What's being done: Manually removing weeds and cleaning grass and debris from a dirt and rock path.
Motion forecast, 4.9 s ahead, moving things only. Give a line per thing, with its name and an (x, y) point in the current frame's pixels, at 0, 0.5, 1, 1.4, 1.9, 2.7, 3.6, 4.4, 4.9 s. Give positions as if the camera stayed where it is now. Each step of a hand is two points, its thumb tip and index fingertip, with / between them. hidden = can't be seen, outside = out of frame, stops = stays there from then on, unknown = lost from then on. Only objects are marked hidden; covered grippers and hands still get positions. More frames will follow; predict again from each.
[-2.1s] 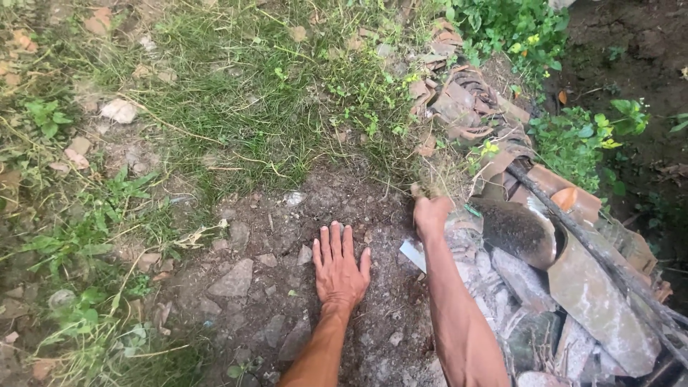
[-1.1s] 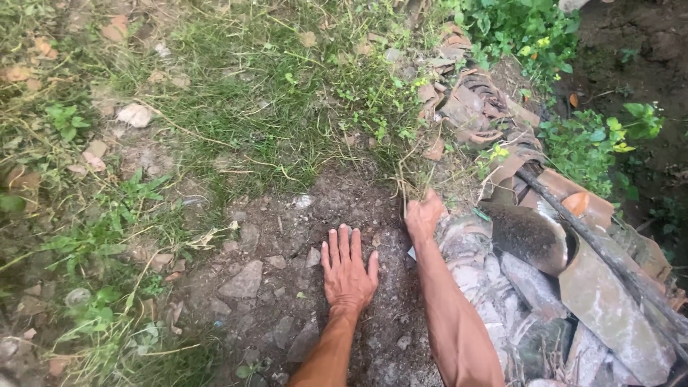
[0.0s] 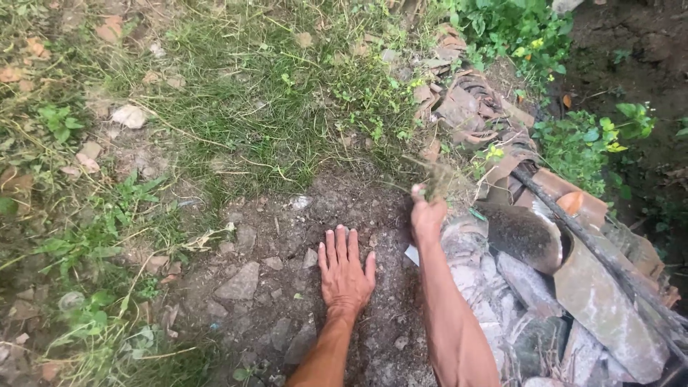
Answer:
bunch of dry grass and weeds: (435, 181) (406, 182) (407, 180) (393, 178) (410, 187) (308, 207) (139, 234) hidden hidden
left hand: (372, 254)/(350, 229) (373, 253)/(352, 228) (373, 254)/(352, 229) (374, 254)/(352, 229) (373, 250)/(352, 225) (334, 201)/(311, 188) (148, 223)/(173, 244) (156, 253)/(83, 266) (312, 255)/(300, 256)
right hand: (414, 190)/(418, 183) (378, 188)/(402, 182) (380, 189)/(390, 184) (376, 184)/(388, 179) (390, 179)/(402, 172) (309, 228)/(309, 209) (298, 260)/(284, 214) (397, 215)/(407, 188) (428, 218)/(429, 204)

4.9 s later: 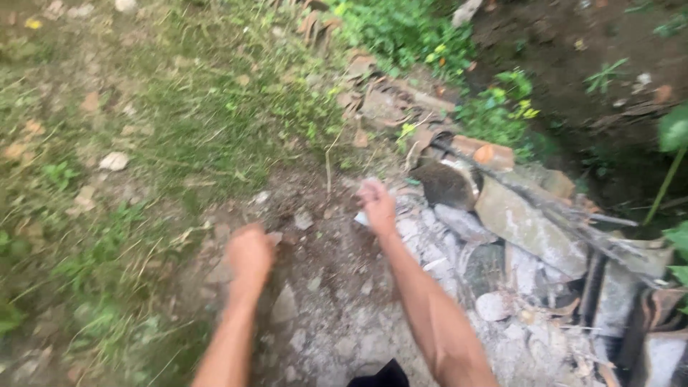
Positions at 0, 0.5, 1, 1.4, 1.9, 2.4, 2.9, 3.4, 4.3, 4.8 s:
small clump of green weeds with roots: hidden hidden hidden hidden hidden hidden hidden (395, 181) (412, 181) (425, 190)
left hand: (269, 236)/(260, 239) (333, 239)/(324, 224) (336, 238)/(333, 239) (339, 234)/(333, 232) (328, 225)/(326, 227) (324, 230)/(321, 229) (318, 225)/(313, 225) (324, 221)/(320, 222) (345, 200)/(342, 203) (360, 210)/(341, 197)
right hand: (366, 191)/(365, 180) (403, 199)/(401, 191) (407, 210)/(410, 202) (394, 216)/(402, 208) (397, 197)/(402, 197) (377, 206)/(383, 201) (392, 194)/(392, 189) (386, 183)/(392, 178) (405, 175)/(404, 177) (430, 179)/(428, 181)

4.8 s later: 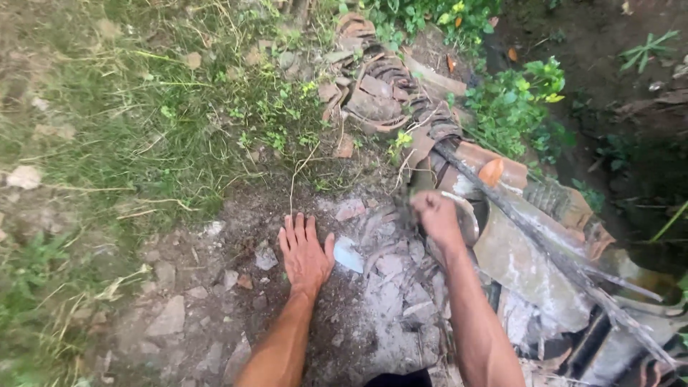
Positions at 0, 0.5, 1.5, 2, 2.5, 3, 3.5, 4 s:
small clump of green weeds with roots: (407, 213) (406, 224) (393, 182) (410, 181) (388, 196) (383, 193) (396, 191) (368, 207)
right hand: (415, 201)/(412, 201) (398, 228)/(407, 227) (385, 189)/(387, 181) (406, 182)/(408, 181) (385, 201)/(390, 193) (370, 205)/(372, 196) (393, 194)/(394, 200) (353, 227)/(354, 210)

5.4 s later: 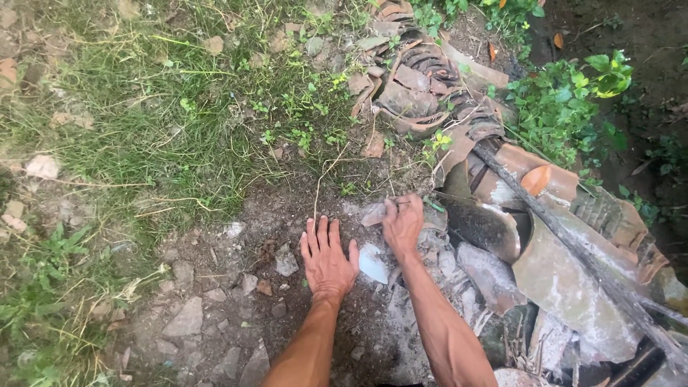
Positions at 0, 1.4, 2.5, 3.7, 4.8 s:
small clump of green weeds with roots: (400, 199) (389, 190) (387, 183) (392, 180) (447, 159)
right hand: (392, 202)/(396, 203) (383, 194)/(384, 191) (383, 183)/(382, 194) (388, 180)/(385, 186) (439, 166)/(433, 174)

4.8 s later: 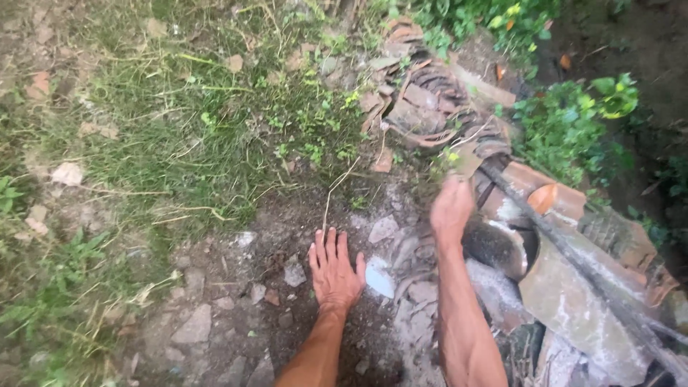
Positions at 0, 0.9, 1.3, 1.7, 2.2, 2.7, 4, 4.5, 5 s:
small clump of green weeds with roots: (456, 174) (394, 186) (393, 193) (398, 176) (388, 198) (388, 197) (381, 198) (382, 210) (381, 212)
right hand: (447, 180)/(442, 189) (383, 194)/(391, 187) (386, 201)/(393, 189) (387, 192)/(394, 189) (375, 209)/(384, 201) (379, 205)/(388, 196) (377, 207)/(383, 202) (373, 222)/(384, 220) (383, 224)/(383, 220)

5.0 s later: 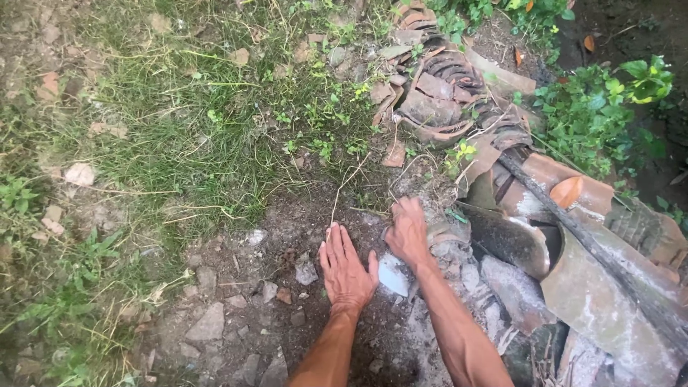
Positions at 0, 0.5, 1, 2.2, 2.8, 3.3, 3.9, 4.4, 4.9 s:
small clump of green weeds with roots: (391, 209) (373, 232) (385, 208) (434, 189) (435, 184) (433, 180) (441, 181) (450, 180) (444, 181)
right hand: (393, 221)/(394, 216) (372, 245)/(376, 230) (371, 227)/(375, 224) (416, 208)/(429, 205) (418, 195)/(427, 193) (420, 196)/(427, 191) (424, 191)/(435, 181) (440, 186)/(445, 184) (433, 193)/(442, 190)

